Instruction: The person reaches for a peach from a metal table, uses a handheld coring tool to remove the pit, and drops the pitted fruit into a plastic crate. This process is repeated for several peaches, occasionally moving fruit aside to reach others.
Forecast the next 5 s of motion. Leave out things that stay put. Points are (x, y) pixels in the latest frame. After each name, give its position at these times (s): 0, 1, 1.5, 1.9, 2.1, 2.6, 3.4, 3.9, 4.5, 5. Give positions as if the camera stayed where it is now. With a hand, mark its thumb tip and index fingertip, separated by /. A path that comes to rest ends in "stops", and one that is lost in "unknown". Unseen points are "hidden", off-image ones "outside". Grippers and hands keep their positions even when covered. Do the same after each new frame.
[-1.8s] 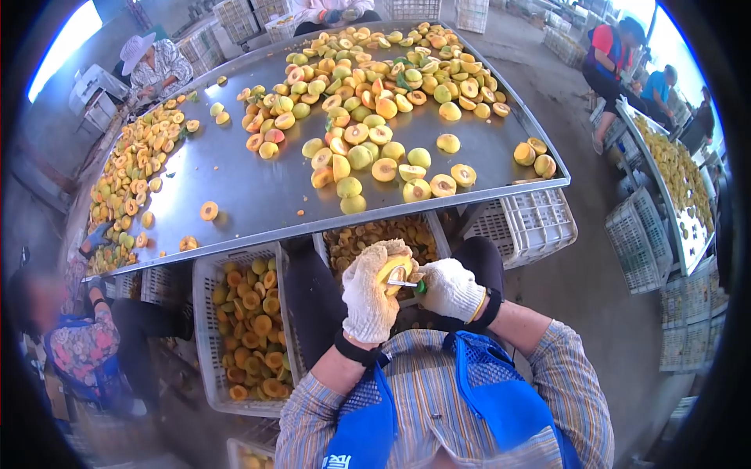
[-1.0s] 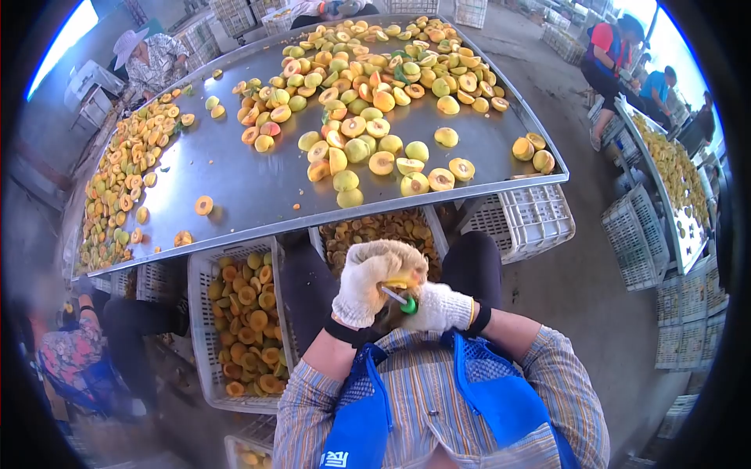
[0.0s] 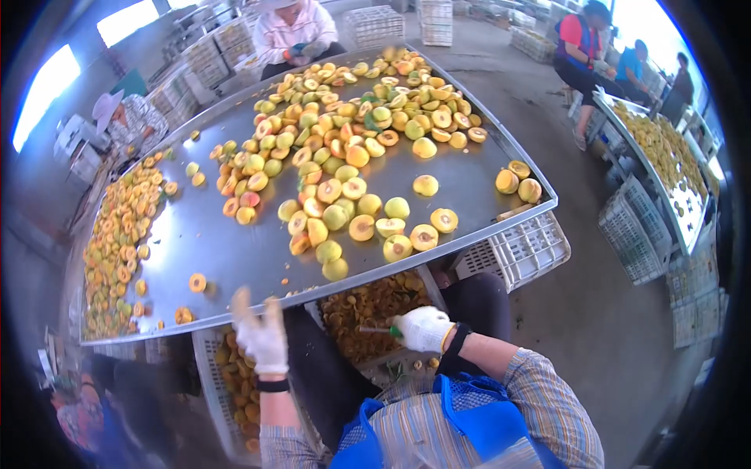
green-handled coring tool: (385, 331) (385, 341) (386, 347) (430, 338) (437, 315) (399, 325) (401, 332) (401, 337) (403, 354) (401, 354)
yellow peach half: (444, 220) hidden hidden hidden (383, 322) (374, 313) (380, 322) (382, 330) (390, 347) (387, 343)
left hand: (270, 303)/(244, 291) (332, 241)/(323, 218) (310, 303)/(314, 293) (366, 332)/(373, 317) (347, 315)/(366, 302) (345, 313)/(367, 287) (342, 304)/(374, 299) (343, 308)/(378, 304) (356, 307)/(400, 327) (338, 311)/(388, 323)
right hand: (401, 337)/(400, 333) (397, 349)/(398, 344) (398, 362)/(396, 350) (426, 366)/(423, 352) (433, 348)/(435, 331) (404, 341)/(398, 317) (411, 348)/(403, 326) (404, 355)/(403, 338) (405, 374)/(408, 366) (400, 374)/(406, 369)

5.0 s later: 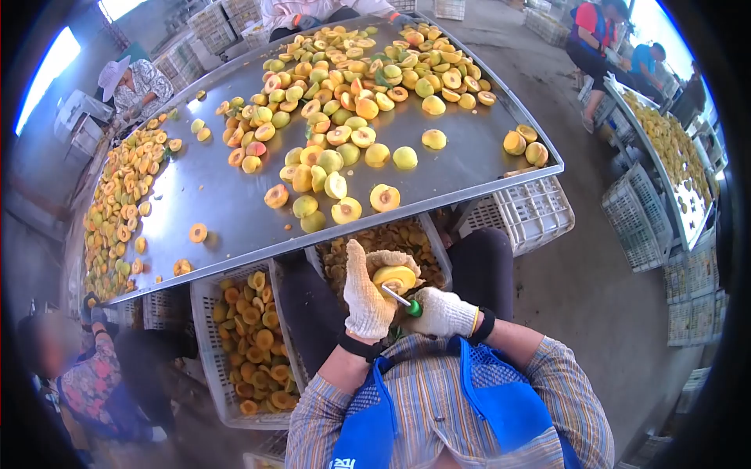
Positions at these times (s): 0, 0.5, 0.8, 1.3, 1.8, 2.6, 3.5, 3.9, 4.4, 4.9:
green-handled coring tool: (405, 303) (400, 318) (399, 254) (410, 252) (392, 267) (400, 288) (411, 280) (397, 296) (407, 298) (408, 286)
yellow peach half: (394, 280) (387, 300) (283, 279) hidden hidden hidden hidden hidden hidden hidden
yellow peach half: (346, 211) (346, 211) (346, 211) (351, 205) (348, 239) (391, 274) (367, 274) (375, 286) (389, 291) (392, 271)
left hand: (344, 245)/(396, 260) (354, 248)/(388, 293) (253, 259)/(271, 262) (360, 203)/(337, 200) (314, 221)/(341, 218) (365, 256)/(389, 248) (332, 246)/(373, 247) (335, 252)/(381, 260) (353, 254)/(396, 268) (359, 248)/(393, 251)
right hand: (404, 323)/(410, 319) (390, 327)/(387, 313) (401, 277)/(409, 276) (409, 274)/(414, 266) (390, 285)/(388, 265) (402, 308)/(404, 294) (413, 291)/(404, 271) (410, 304)/(406, 285) (420, 305)/(416, 291) (410, 306)/(408, 299)

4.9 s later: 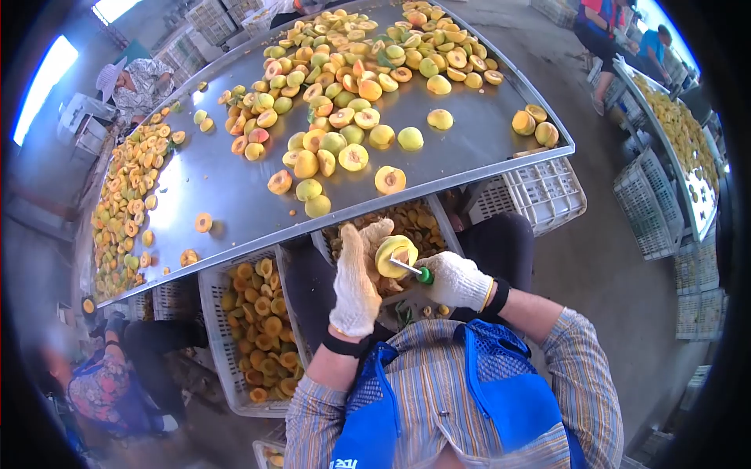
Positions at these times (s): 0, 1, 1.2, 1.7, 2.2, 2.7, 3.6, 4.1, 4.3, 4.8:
green-handled coring tool: (414, 271) (409, 284) (388, 280) (407, 250) (387, 258) (396, 269) (358, 268) (379, 280) (386, 279) (397, 292)
yellow peach half: (395, 256) (379, 270) (345, 246) hidden hidden hidden hidden hidden hidden hidden
orange-yellow peach half: (279, 182) (279, 182) (279, 182) (279, 182) (279, 182) (279, 182) (296, 241) (351, 269) (359, 272) (383, 285)
left hand: (360, 232)/(398, 235) (366, 214)/(397, 259) (305, 218)/(341, 227) (250, 274)/(247, 278) (269, 269)/(267, 273) (239, 212)/(238, 208) (264, 241)/(289, 222) (314, 263)/(349, 243) (322, 262)/(359, 247) (355, 264)/(380, 259)
right hand: (416, 292)/(414, 285) (408, 310)/(388, 299) (386, 314)/(381, 309) (410, 260)/(419, 249) (392, 266)/(398, 253) (405, 276)/(406, 265) (362, 288)/(356, 261) (380, 294)/(382, 270) (395, 294)/(391, 273) (404, 303)/(407, 297)

